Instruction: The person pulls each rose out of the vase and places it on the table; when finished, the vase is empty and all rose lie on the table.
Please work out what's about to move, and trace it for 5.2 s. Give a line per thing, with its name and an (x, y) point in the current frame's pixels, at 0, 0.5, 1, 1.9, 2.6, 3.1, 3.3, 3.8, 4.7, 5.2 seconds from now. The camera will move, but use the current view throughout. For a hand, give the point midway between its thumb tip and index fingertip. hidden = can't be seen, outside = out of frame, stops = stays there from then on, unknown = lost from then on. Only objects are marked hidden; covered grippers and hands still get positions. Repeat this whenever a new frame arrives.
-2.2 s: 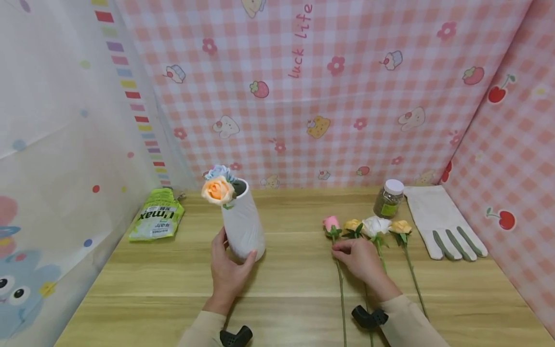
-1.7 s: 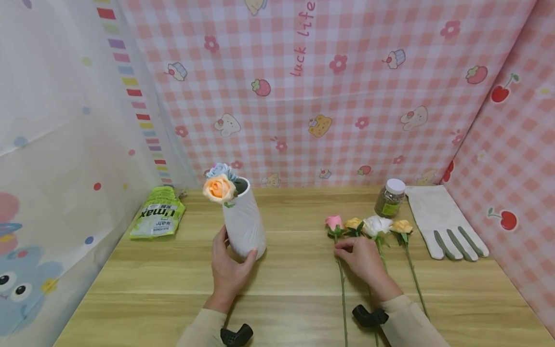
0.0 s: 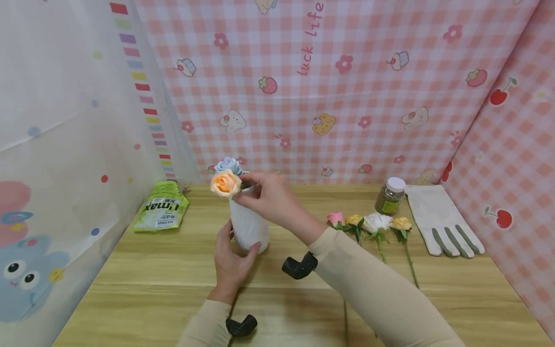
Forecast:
peach rose: (225, 184) (222, 186) (225, 172) (264, 153) (394, 148) (391, 161) (348, 182) (318, 207) (320, 221) (320, 220)
right hand: (237, 188) (234, 190) (236, 178) (252, 169) (347, 151) (362, 183) (343, 205) (315, 233) (312, 244) (312, 244)

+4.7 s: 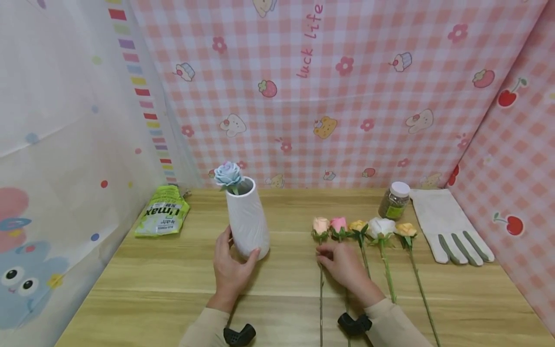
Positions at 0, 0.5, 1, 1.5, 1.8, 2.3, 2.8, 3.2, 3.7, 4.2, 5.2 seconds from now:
light blue rose: (228, 174) (228, 174) (228, 174) (228, 174) (228, 174) (226, 176) (224, 182) (225, 177) (232, 176) (265, 148) (371, 151)
right hand: (313, 250) (314, 250) (310, 236) (251, 193) (236, 183) (233, 184) (231, 185) (230, 190) (236, 191) (257, 164) (352, 166)

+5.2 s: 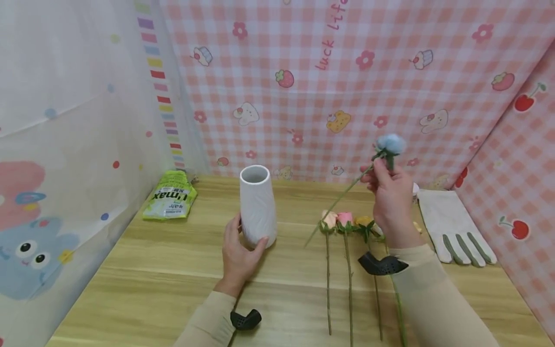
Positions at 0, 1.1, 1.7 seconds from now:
light blue rose: (390, 147) (299, 210) (301, 215)
right hand: (366, 161) (298, 223) (296, 228)

